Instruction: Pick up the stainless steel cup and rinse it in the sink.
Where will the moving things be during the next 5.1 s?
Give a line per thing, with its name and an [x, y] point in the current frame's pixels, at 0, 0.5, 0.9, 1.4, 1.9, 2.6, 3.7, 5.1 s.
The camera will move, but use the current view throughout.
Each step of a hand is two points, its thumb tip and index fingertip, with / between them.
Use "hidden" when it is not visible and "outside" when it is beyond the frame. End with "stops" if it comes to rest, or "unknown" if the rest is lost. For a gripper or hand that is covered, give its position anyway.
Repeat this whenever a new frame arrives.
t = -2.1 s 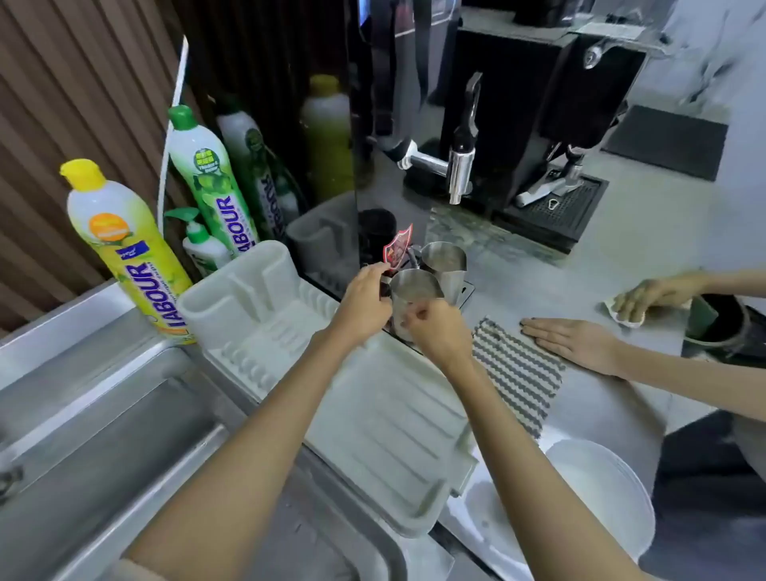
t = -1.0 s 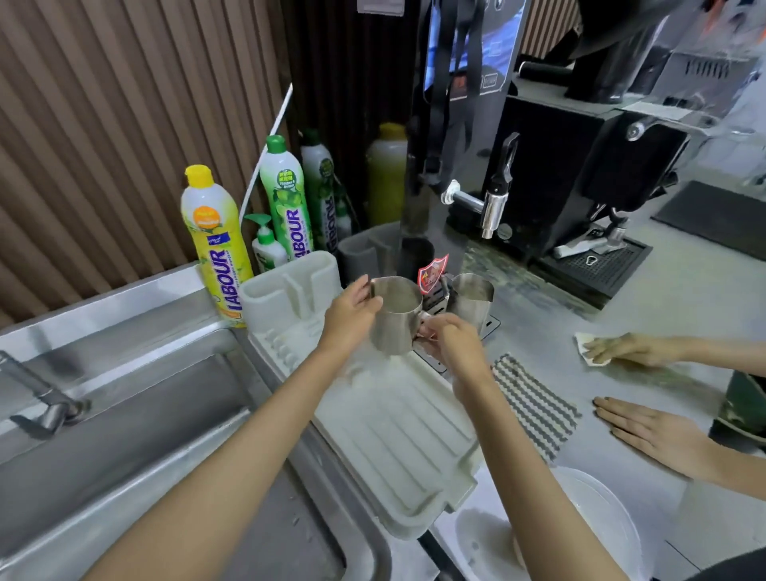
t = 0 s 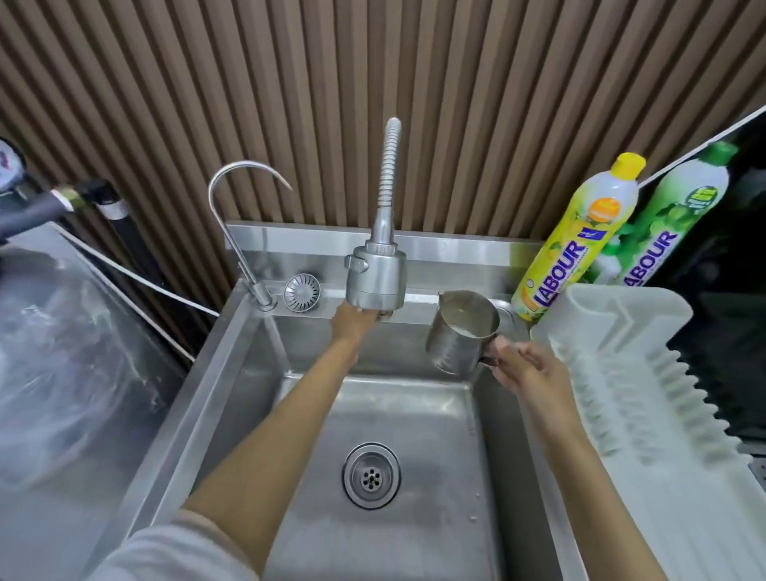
stainless steel cup with handle: [462, 332] [438, 327] [435, 331] [383, 340] [389, 367] [361, 372] [377, 356] [375, 325]
left hand: [381, 301]/[374, 310] [367, 311]/[363, 312] [358, 326]/[365, 326] [388, 374]/[376, 302] [410, 370]/[383, 334] [399, 385]/[357, 321] [351, 318]/[352, 322] [391, 356]/[364, 303]
right hand: [496, 339]/[493, 351] [472, 335]/[473, 346] [467, 339]/[463, 351] [421, 343]/[422, 355] [419, 335]/[434, 352] [408, 354]/[407, 366] [418, 351]/[423, 362] [414, 330]/[422, 341]

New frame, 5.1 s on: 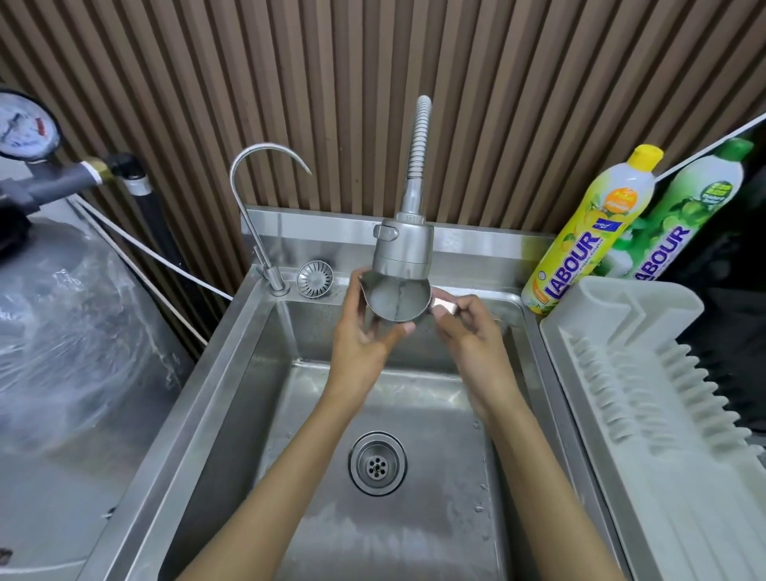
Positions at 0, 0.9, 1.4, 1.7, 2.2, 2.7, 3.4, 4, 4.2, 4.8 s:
stainless steel cup with handle: [395, 302] [400, 300] [400, 350] [402, 302] [382, 303] [403, 328] [391, 318] [399, 294] [389, 302] [416, 310]
left hand: [409, 334]/[386, 279] [418, 330]/[387, 267] [431, 342]/[391, 308] [426, 336]/[396, 276] [397, 335]/[367, 263] [426, 331]/[387, 295] [425, 338]/[363, 275] [422, 320]/[383, 255] [413, 324]/[371, 253] [427, 342]/[408, 296]
right hand: [434, 308]/[442, 318] [432, 309]/[443, 323] [437, 318]/[446, 336] [439, 308]/[445, 314] [420, 320]/[426, 329] [433, 301]/[447, 318] [425, 327]/[426, 340] [433, 305]/[449, 317] [419, 318]/[424, 325] [444, 303]/[457, 317]

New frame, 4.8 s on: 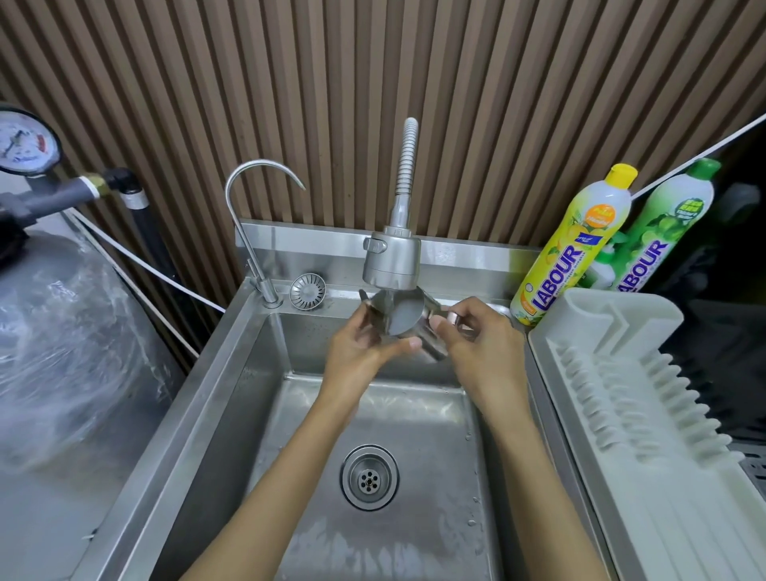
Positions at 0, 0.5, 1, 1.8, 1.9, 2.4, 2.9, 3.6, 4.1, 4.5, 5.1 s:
stainless steel cup with handle: [406, 321] [377, 329] [402, 310] [407, 353] [406, 335] [373, 314] [408, 326] [374, 351] [397, 318] [366, 319] [372, 365]
left hand: [417, 352]/[398, 307] [424, 337]/[352, 283] [422, 342]/[397, 292] [423, 368]/[402, 333] [423, 366]/[399, 319] [407, 335]/[355, 265] [420, 350]/[397, 309] [411, 334]/[364, 311] [417, 350]/[390, 301] [396, 346]/[360, 292] [390, 374]/[356, 342]
right hand: [432, 314]/[445, 328] [415, 323]/[416, 339] [435, 314]/[440, 326] [430, 334]/[442, 351] [436, 333]/[446, 344] [408, 322]/[408, 335] [434, 314]/[447, 330] [410, 327]/[416, 345] [433, 321]/[441, 329] [399, 326]/[405, 343] [403, 344]/[412, 356]

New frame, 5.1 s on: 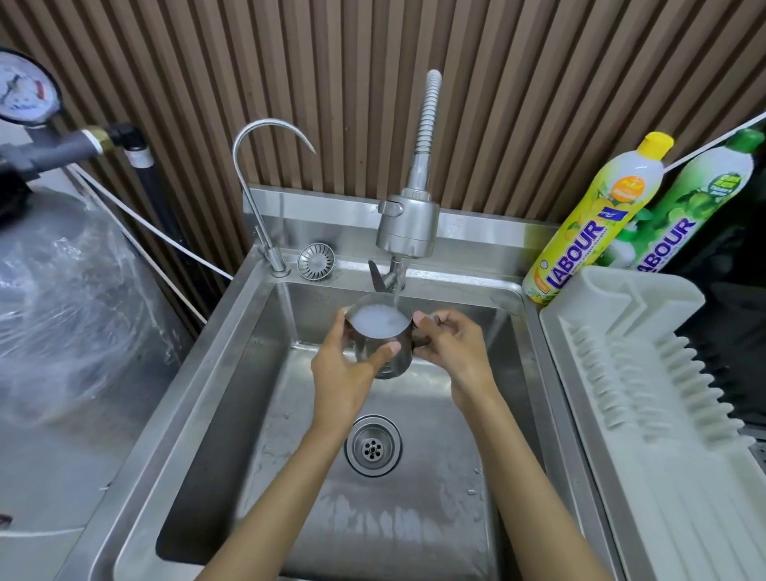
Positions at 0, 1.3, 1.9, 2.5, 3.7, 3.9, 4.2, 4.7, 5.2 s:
stainless steel cup with handle: [381, 335] [425, 287] [393, 294] [412, 282] [389, 281] [386, 315] [431, 324] [394, 280] [428, 323]
left hand: [400, 344]/[365, 311] [394, 359]/[395, 346] [420, 317]/[380, 258] [429, 316]/[404, 269] [429, 304]/[380, 235] [440, 300]/[378, 272] [435, 316]/[422, 307] [426, 303]/[374, 232] [438, 314]/[420, 301]
right hand: [413, 316]/[422, 327] [422, 316]/[417, 310] [426, 309]/[434, 318] [447, 283]/[462, 299] [423, 297]/[425, 312] [426, 298]/[421, 317] [450, 284]/[469, 307] [427, 293]/[421, 306] [452, 279]/[466, 299]

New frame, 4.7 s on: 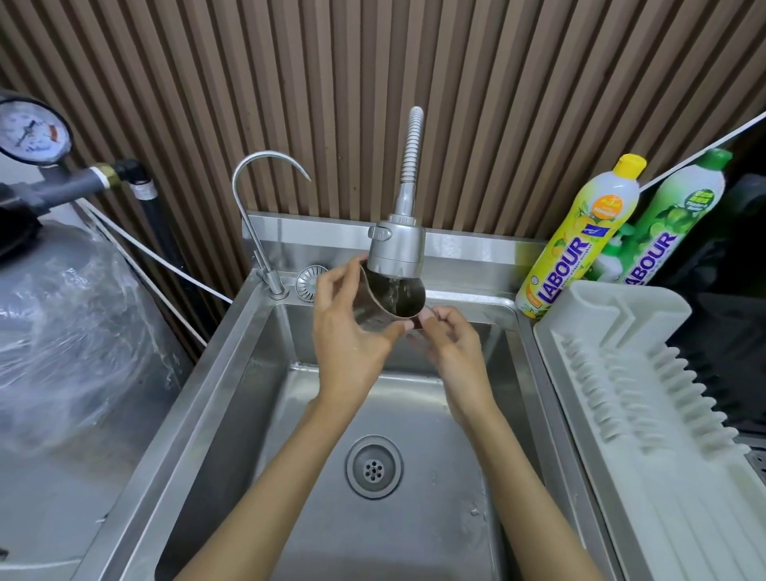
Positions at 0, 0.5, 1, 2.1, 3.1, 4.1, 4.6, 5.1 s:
stainless steel cup with handle: [387, 300] [421, 341] [390, 298] [381, 295] [383, 297] [380, 288] [411, 331] [380, 291]
left hand: [418, 322]/[367, 255] [430, 331]/[413, 320] [418, 317]/[373, 252] [424, 307]/[366, 264] [425, 313]/[364, 258] [415, 309]/[363, 245] [428, 320]/[407, 306] [418, 312]/[371, 246]
right hand: [419, 312]/[414, 324] [443, 298]/[457, 317] [418, 310]/[418, 326] [414, 308]/[410, 325] [413, 316]/[408, 328] [410, 314]/[415, 323] [438, 302]/[450, 319] [406, 312]/[412, 321]

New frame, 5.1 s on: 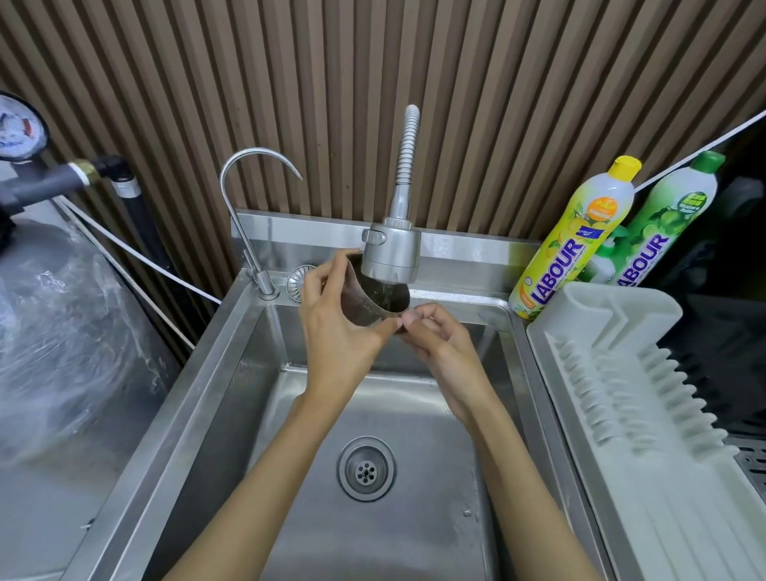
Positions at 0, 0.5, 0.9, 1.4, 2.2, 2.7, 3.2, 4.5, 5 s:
stainless steel cup with handle: [373, 295] [405, 342] [376, 293] [383, 338] [369, 300] [411, 324] [375, 298] [372, 325] [397, 295]
left hand: [413, 317]/[364, 249] [421, 344]/[404, 317] [405, 325]/[373, 260] [415, 307]/[383, 304] [404, 316]/[362, 260] [416, 332]/[406, 302] [413, 320]/[366, 256] [421, 308]/[363, 291] [420, 332]/[392, 278]
right hand: [400, 316]/[406, 325] [422, 316]/[441, 332] [409, 318]/[413, 323] [427, 306]/[430, 321] [410, 312]/[404, 320] [439, 301]/[444, 317] [414, 315]/[412, 324] [415, 303]/[415, 319] [437, 306]/[442, 316]

